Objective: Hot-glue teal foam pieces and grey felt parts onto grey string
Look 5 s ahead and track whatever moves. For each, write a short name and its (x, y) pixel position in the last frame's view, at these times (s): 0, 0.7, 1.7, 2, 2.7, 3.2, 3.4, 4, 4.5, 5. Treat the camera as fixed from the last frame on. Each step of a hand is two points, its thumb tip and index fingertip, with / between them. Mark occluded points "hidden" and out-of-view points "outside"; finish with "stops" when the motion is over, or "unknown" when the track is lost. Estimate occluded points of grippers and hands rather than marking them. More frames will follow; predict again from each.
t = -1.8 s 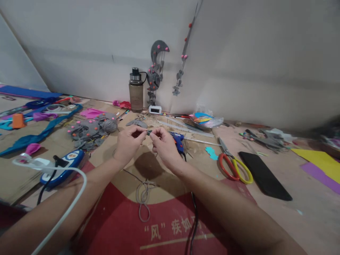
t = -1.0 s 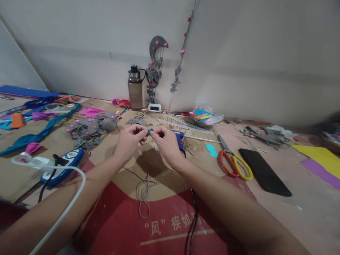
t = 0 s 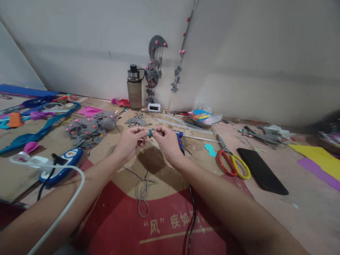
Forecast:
small teal foam piece: (150, 133) (149, 135) (150, 135) (150, 136) (146, 132) (137, 125) (137, 124) (140, 125) (142, 126) (144, 127)
blue hot glue gun: (179, 138) (179, 138) (179, 138) (179, 138) (179, 138) (179, 138) (171, 135) (175, 125) (170, 126) (169, 127)
left hand: (150, 131)/(149, 133) (150, 131)/(149, 134) (151, 132)/(151, 134) (151, 132)/(150, 135) (146, 129)/(144, 130) (136, 123)/(133, 124) (136, 122)/(133, 124) (139, 123)/(137, 125) (141, 124)/(138, 128) (143, 124)/(140, 129)
right hand: (152, 131)/(152, 133) (151, 133)/(151, 135) (153, 133)/(152, 134) (152, 134)/(152, 136) (150, 135)/(153, 130) (154, 134)/(153, 137) (173, 134)/(177, 136) (176, 137)/(175, 132) (167, 138)/(165, 133) (166, 139)/(165, 134)

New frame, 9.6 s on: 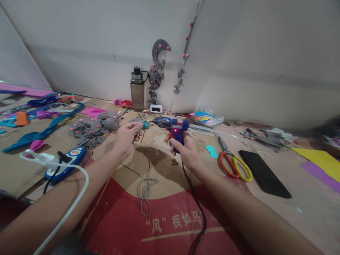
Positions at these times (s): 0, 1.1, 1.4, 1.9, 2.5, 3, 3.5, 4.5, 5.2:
small teal foam piece: (146, 125) (148, 126) (149, 127) (150, 127) (151, 128) (151, 129) (151, 131) (154, 134) (152, 135)
blue hot glue gun: (176, 128) (181, 142) stops
left hand: (145, 124)/(143, 126) (146, 125)/(146, 125) (148, 126)/(147, 126) (149, 126)/(148, 127) (150, 127)/(148, 129) (152, 128)/(150, 130) (151, 128)/(151, 131) (156, 135)/(155, 133) (152, 132)/(151, 134)
right hand: (172, 138)/(171, 135) (152, 128)/(155, 125) (152, 128)/(152, 130) (152, 128)/(153, 130) (152, 127)/(154, 130) (153, 127)/(153, 127) (153, 129)/(153, 131) (156, 133)/(156, 134) (153, 134)/(153, 135)

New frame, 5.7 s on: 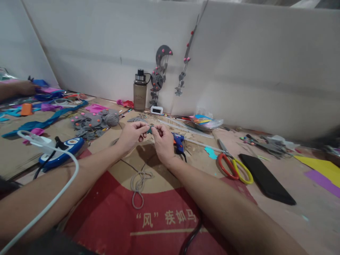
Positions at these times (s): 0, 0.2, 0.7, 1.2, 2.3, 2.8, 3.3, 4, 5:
small teal foam piece: (150, 129) (151, 129) (150, 131) (148, 128) (141, 115) (150, 118) stops
blue hot glue gun: (178, 141) (178, 141) (178, 141) (178, 141) (174, 137) (181, 116) (167, 124) stops
left hand: (151, 126)/(150, 129) (151, 127)/(150, 130) (151, 128)/(152, 127) (148, 127)/(148, 128) (142, 112)/(140, 112) (150, 116)/(147, 119) (145, 115)/(142, 118) (148, 115)/(145, 117) (148, 115)/(146, 117)
right hand: (153, 127)/(152, 129) (153, 127)/(153, 130) (154, 127)/(152, 131) (151, 129)/(152, 127) (171, 133)/(180, 138) (175, 128)/(175, 122) (163, 134)/(162, 130) stops

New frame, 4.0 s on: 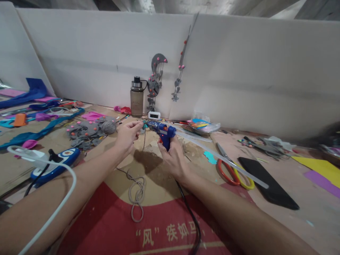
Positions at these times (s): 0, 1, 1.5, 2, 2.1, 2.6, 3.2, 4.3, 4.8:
small teal foam piece: (145, 125) (145, 126) (145, 125) (145, 125) (146, 125) (150, 127) (152, 129) stops
blue hot glue gun: (165, 132) (166, 132) (167, 133) (175, 138) (176, 139) (181, 144) stops
left hand: (146, 123)/(143, 125) (146, 123)/(144, 125) (145, 123)/(143, 125) (144, 123)/(142, 125) (146, 123)/(143, 125) (149, 125)/(149, 126) (152, 127)/(150, 129) stops
right hand: (161, 142)/(160, 137) (161, 142)/(161, 135) (161, 143)/(161, 137) (173, 140)/(179, 144) (174, 140)/(182, 145) (148, 131)/(155, 125) (156, 129)/(157, 126) (156, 128)/(159, 129) (156, 128)/(153, 128)

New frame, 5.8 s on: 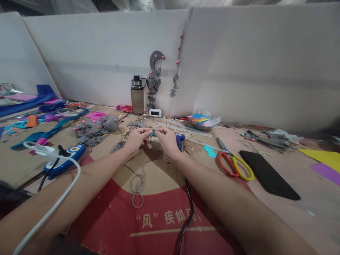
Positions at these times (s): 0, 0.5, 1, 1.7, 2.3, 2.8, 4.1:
right hand: (154, 131)/(154, 131) (155, 132)/(153, 132) (155, 132)/(153, 134) (154, 133)/(152, 133) (153, 133)/(152, 132) (151, 135)/(150, 137) (154, 133)/(152, 135)

